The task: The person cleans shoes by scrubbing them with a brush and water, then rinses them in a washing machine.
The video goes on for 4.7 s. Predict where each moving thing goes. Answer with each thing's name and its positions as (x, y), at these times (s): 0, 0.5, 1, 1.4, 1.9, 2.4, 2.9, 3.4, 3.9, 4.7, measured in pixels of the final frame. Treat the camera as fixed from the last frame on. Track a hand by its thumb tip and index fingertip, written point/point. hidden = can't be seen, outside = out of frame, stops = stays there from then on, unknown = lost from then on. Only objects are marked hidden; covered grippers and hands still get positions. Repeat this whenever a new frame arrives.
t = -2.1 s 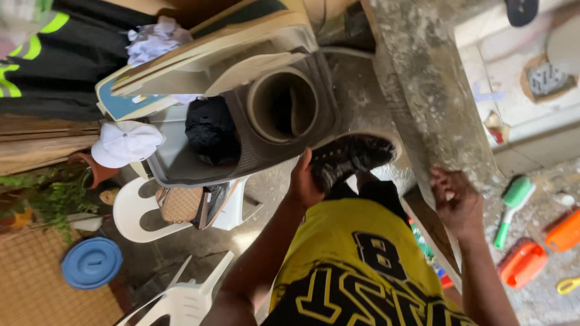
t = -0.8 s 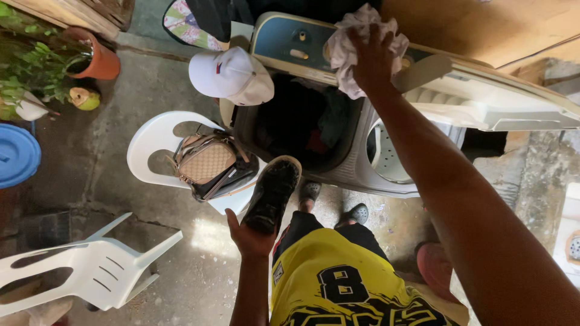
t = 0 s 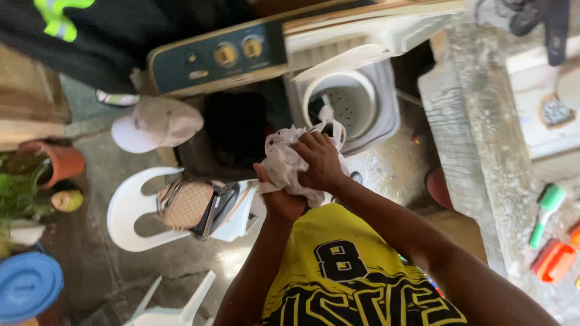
black sneaker with white sole: (269, 174) (304, 158) (341, 142) (322, 136) (323, 138) (303, 147) (312, 137) (324, 135) (312, 146) (318, 141)
crumpled white cloth: (295, 161) (334, 151) (505, 161) (345, 147) (337, 142) (337, 135) (348, 128) (338, 140) (350, 121) (348, 128)
left hand: (261, 159)/(292, 147) (287, 134)/(307, 122) (310, 147)/(327, 136) (315, 137)/(325, 133) (308, 127)/(327, 126) (315, 144)/(317, 140) (316, 139)/(321, 135) (311, 137)/(320, 134) (317, 135)/(324, 132) (297, 120)/(321, 117)
right hand: (295, 167)/(293, 141) (351, 138)/(341, 142) (415, 160)/(407, 153) (351, 157)/(354, 142) (331, 147)/(329, 130) (324, 137)/(327, 122) (344, 132)/(351, 115) (330, 155)/(335, 137) (354, 128)/(358, 124) (341, 138)/(353, 117)

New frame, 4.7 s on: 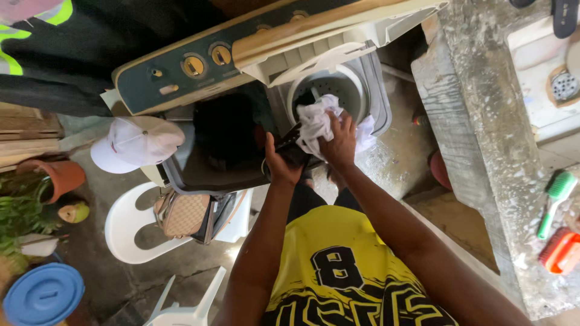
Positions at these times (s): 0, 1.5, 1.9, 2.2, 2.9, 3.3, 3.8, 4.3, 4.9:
black sneaker with white sole: (295, 147) (300, 153) (325, 151) (347, 163) (348, 129) (372, 166) (368, 168) (382, 174) (383, 160)
crumpled white cloth: (326, 125) (361, 128) (400, 127) (357, 116) (460, 169) (416, 95) (416, 113) (406, 103) (437, 110)
left hand: (267, 130)/(293, 121) (318, 167)/(322, 162) (329, 166)/(330, 158) (358, 170)/(356, 151) (365, 161)/(360, 151) (373, 194)/(376, 169) (368, 183)/(370, 148) (370, 172)/(374, 145) (390, 154)/(395, 136)
right hand: (320, 137)/(329, 113) (353, 151)/(365, 125) (410, 114)/(404, 106) (358, 130)/(357, 96) (480, 167)/(456, 138) (426, 87)/(433, 71) (405, 108)/(411, 97) (407, 101)/(410, 101) (410, 158)/(424, 121)

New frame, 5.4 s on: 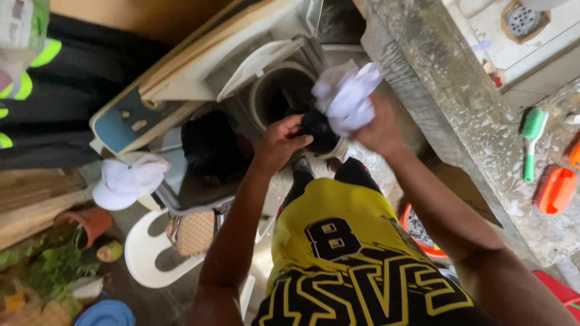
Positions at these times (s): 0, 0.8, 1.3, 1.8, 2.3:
black sneaker with white sole: (320, 134) (281, 164) (269, 168) (267, 166) (233, 144)
crumpled white cloth: (348, 96) (289, 129) (292, 129) (302, 130) (338, 109)
left hand: (310, 138)/(315, 119) (261, 149)/(263, 146) (240, 149)/(249, 153) (243, 154)/(243, 164) (264, 183)/(243, 182)
right hand: (338, 122)/(345, 91) (300, 150)/(292, 122) (297, 150)/(296, 124) (312, 149)/(312, 123) (358, 99)/(340, 93)

